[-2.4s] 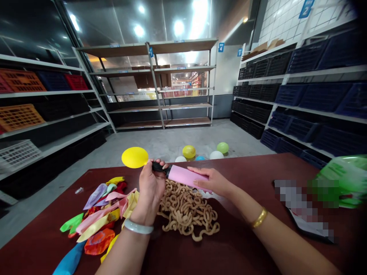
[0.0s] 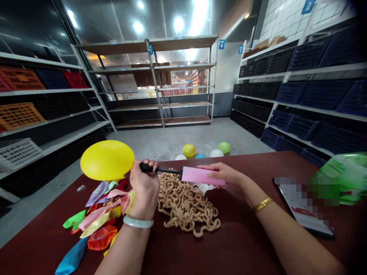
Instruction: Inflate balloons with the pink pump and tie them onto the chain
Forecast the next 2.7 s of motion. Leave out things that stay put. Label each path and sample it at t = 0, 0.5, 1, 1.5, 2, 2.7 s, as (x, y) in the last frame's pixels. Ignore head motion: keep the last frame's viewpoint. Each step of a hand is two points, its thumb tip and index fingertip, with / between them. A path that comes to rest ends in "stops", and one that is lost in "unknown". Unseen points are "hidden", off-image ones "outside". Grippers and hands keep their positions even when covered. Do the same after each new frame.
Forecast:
pink and black hand pump: (193, 175) (194, 174) (185, 176) (201, 170) (190, 173) (187, 174)
yellow balloon: (107, 160) (82, 164) (117, 160) (102, 161) (100, 157) (115, 148)
left hand: (141, 159)/(139, 163) (131, 158)/(128, 162) (156, 160)/(155, 164) (144, 158)/(141, 161) (145, 156)/(142, 160) (153, 157)/(152, 160)
right hand: (205, 176)/(197, 167) (208, 175)/(199, 166) (196, 184)/(188, 171) (213, 175)/(204, 165) (203, 181)/(195, 170) (199, 182)/(192, 170)

